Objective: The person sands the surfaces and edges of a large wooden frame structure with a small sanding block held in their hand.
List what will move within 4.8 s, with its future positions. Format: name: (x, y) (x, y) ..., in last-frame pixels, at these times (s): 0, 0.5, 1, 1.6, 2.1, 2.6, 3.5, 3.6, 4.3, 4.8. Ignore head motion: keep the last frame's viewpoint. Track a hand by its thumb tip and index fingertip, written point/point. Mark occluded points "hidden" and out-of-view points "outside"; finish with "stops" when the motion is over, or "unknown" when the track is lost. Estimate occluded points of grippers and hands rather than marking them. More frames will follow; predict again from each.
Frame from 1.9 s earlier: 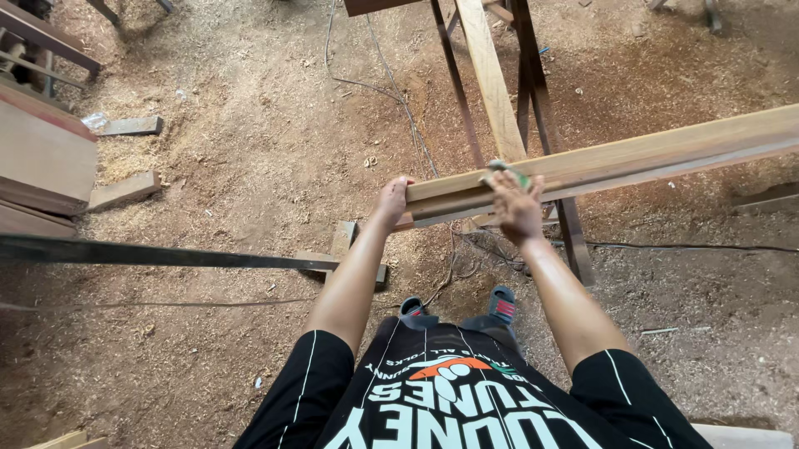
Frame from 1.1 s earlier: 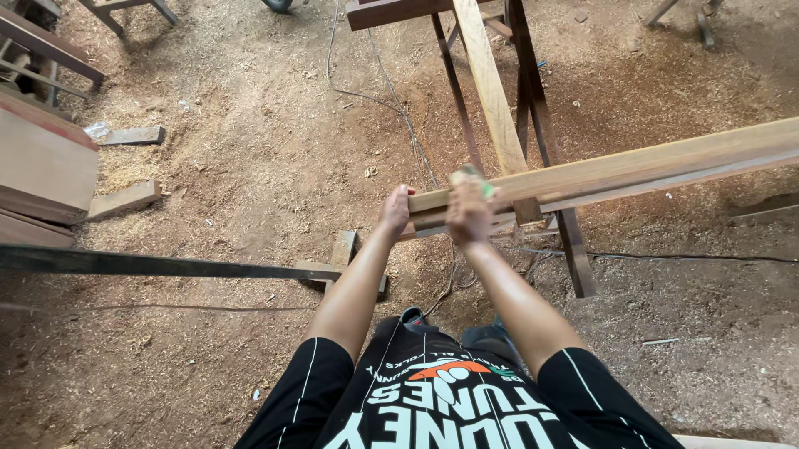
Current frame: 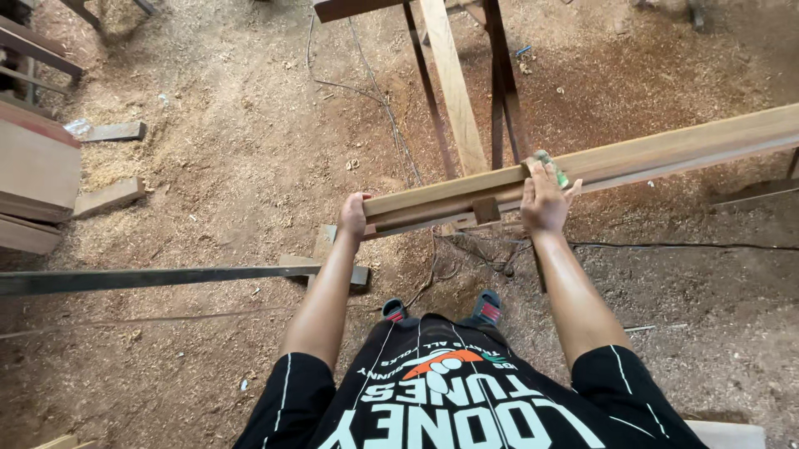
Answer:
small green and tan sanding block: (546, 170) (530, 177) (553, 191) (614, 183) (668, 184) (599, 176) (633, 173) (604, 176) (561, 182) (562, 179)
left hand: (356, 195)/(370, 197) (344, 212)/(344, 206) (455, 189)/(447, 178) (460, 190)/(447, 192) (459, 194)/(449, 197) (462, 199)/(451, 210) (442, 201)/(435, 201) (441, 195)/(436, 195) (498, 184)/(484, 191) (503, 184)/(489, 192)
right hand: (529, 175)/(522, 162) (526, 192)/(507, 180) (544, 206)/(529, 199) (605, 199)/(588, 199) (673, 197)/(667, 207) (580, 189)/(576, 174) (615, 183)/(609, 170) (593, 186)/(585, 176) (551, 201)/(542, 189) (558, 191)/(546, 185)

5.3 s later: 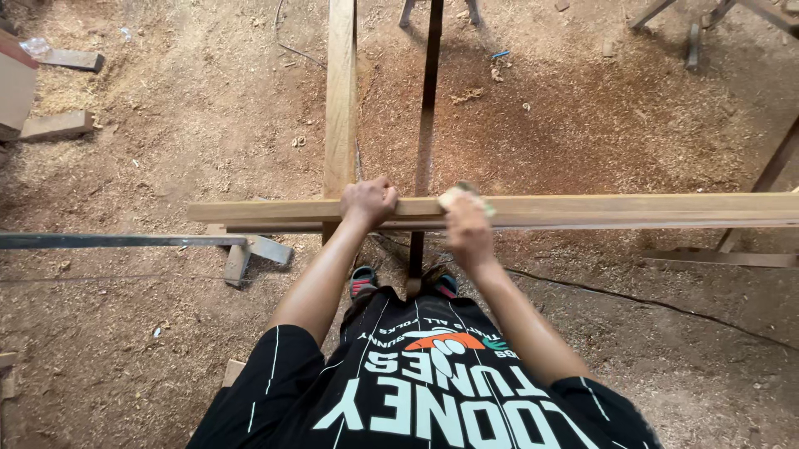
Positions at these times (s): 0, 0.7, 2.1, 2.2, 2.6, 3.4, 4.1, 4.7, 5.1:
small green and tan sanding block: (463, 198) (445, 204) (502, 204) (493, 202) (418, 218) (390, 236) (375, 227) (402, 234) (386, 230)
left hand: (389, 189)/(384, 194) (376, 195)/(369, 199) (372, 190)/(365, 199) (368, 190)/(361, 199) (344, 202)/(338, 207) (344, 217)/(339, 218) (343, 218)/(338, 218) (342, 217)/(339, 217) (358, 209)/(361, 209)
right hand: (455, 209)/(447, 210) (437, 220)/(434, 207) (489, 216)/(486, 198) (483, 203)/(472, 201) (427, 240)/(413, 220) (396, 256)/(382, 237) (364, 251)/(363, 233) (398, 251)/(395, 237) (377, 243)/(378, 234)

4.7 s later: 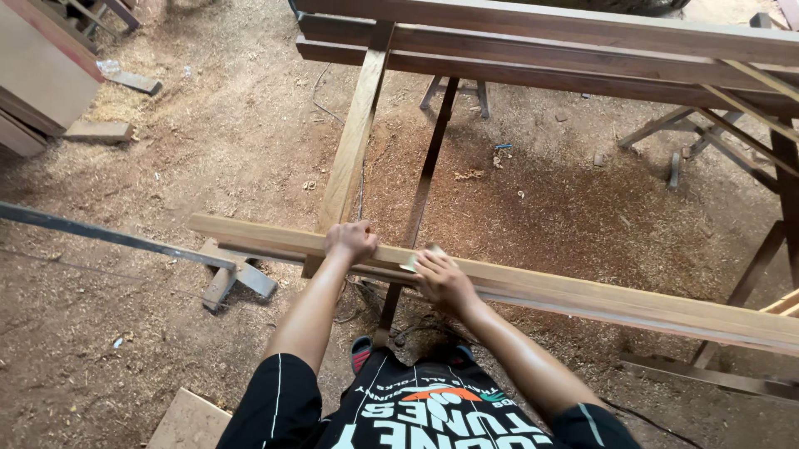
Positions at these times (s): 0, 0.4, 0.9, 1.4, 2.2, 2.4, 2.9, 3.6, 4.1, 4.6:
small green and tan sanding block: (424, 259) (410, 253) (427, 256) (446, 265) (477, 280) (486, 276) (501, 276) (461, 275) (529, 276) (567, 286)
left hand: (371, 236)/(367, 236) (387, 231)/(389, 231) (385, 236)/(382, 237) (380, 242)/(380, 242) (387, 244)/(387, 246) (391, 247)/(389, 248) (389, 246)/(386, 247) (387, 248)/(385, 248) (488, 257)/(488, 260) (528, 279)/(517, 283)
right hand: (419, 275)/(418, 262) (400, 264)/(402, 256) (421, 270)/(422, 261) (437, 283)/(434, 271) (469, 298)/(461, 281) (473, 289)/(472, 276) (489, 288)/(486, 278) (455, 283)/(455, 277) (513, 281)/(509, 279) (547, 291)/(545, 287)

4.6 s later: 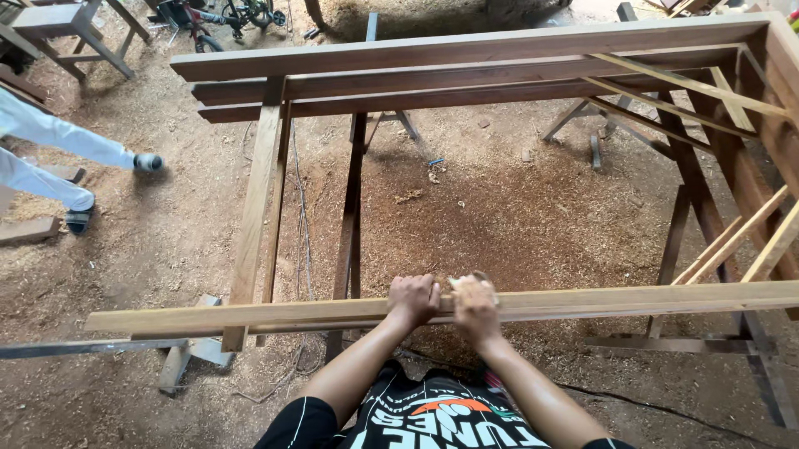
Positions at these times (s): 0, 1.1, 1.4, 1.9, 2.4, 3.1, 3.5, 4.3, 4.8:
small green and tan sanding block: (472, 284) (481, 289) (484, 290) (492, 290) (508, 289) (615, 269) (618, 269) (661, 252) (671, 255)
left hand: (436, 286)/(429, 291) (426, 282)/(424, 283) (426, 282)/(423, 286) (425, 281)/(421, 285) (475, 278)/(476, 272) (534, 264)/(526, 262) (559, 274)/(536, 257) (555, 271)/(526, 254) (555, 270)/(521, 255)
right hand: (455, 293)/(455, 290) (463, 275)/(473, 299) (480, 305)/(474, 296) (488, 307)/(479, 292) (504, 309)/(498, 294) (609, 278)/(601, 266) (618, 282)/(609, 272) (646, 258)/(639, 254) (657, 266)/(650, 270)

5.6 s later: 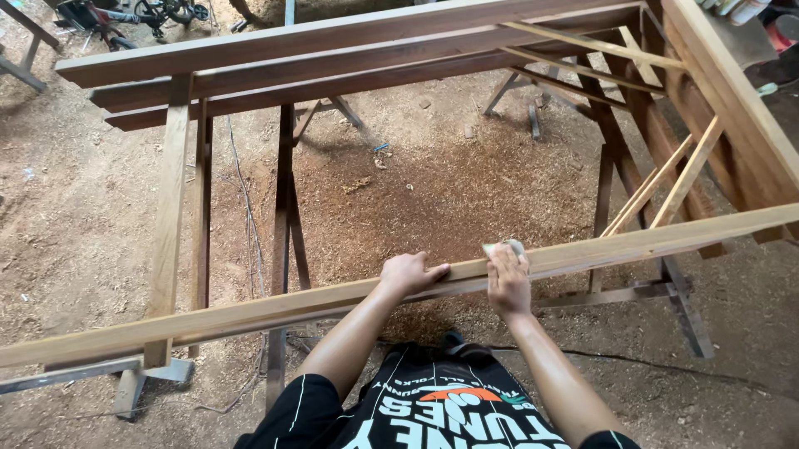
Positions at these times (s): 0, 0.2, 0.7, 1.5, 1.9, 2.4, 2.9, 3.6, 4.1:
small green and tan sanding block: (503, 251) (527, 257) (522, 257) (573, 235) (588, 258) (603, 249) (625, 239) (659, 228) (675, 219)
left hand: (448, 268)/(422, 263) (444, 265)/(415, 266) (444, 265)/(416, 268) (436, 257)/(423, 263) (482, 262)/(472, 258) (540, 265)/(524, 248) (551, 263)/(530, 255) (553, 253)/(537, 238) (583, 247)/(561, 232)
right hand: (491, 263)/(491, 250) (520, 271)/(514, 261) (516, 269)/(509, 258) (554, 231)/(556, 225) (574, 265)/(562, 259) (591, 259)/(582, 249) (616, 250)/(604, 242) (648, 234)/(634, 229) (657, 225)/(646, 220)

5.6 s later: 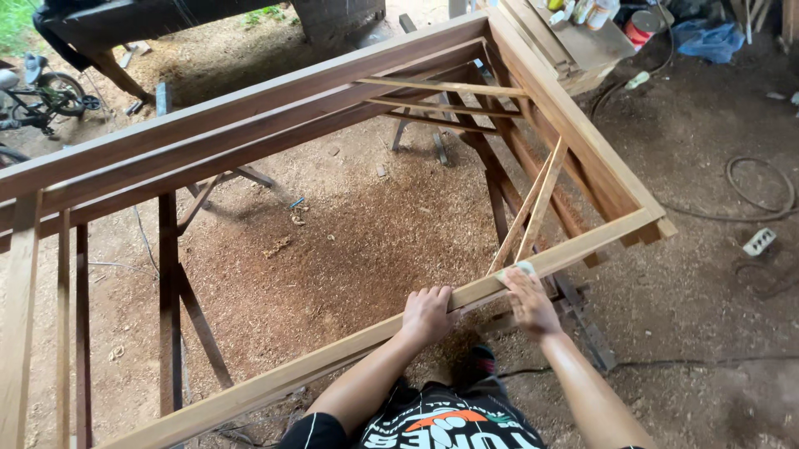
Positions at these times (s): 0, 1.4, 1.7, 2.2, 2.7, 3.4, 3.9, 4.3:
small green and tan sanding block: (517, 272) (575, 233) (597, 241) (582, 249) (580, 252) (624, 231) (650, 225) (659, 228)
left hand: (461, 314)/(447, 295) (510, 277)/(487, 285) (509, 276)/(487, 281) (511, 273)/(489, 283) (515, 279)/(492, 290) (520, 281)/(499, 284) (595, 242)/(574, 237) (581, 237)/(557, 247)
right hand: (508, 291)/(501, 275) (562, 239)/(553, 232) (589, 253)/(577, 252) (580, 262)/(560, 258) (571, 266)/(562, 252) (609, 240)/(602, 229) (635, 231)/(624, 225) (658, 237)/(642, 233)

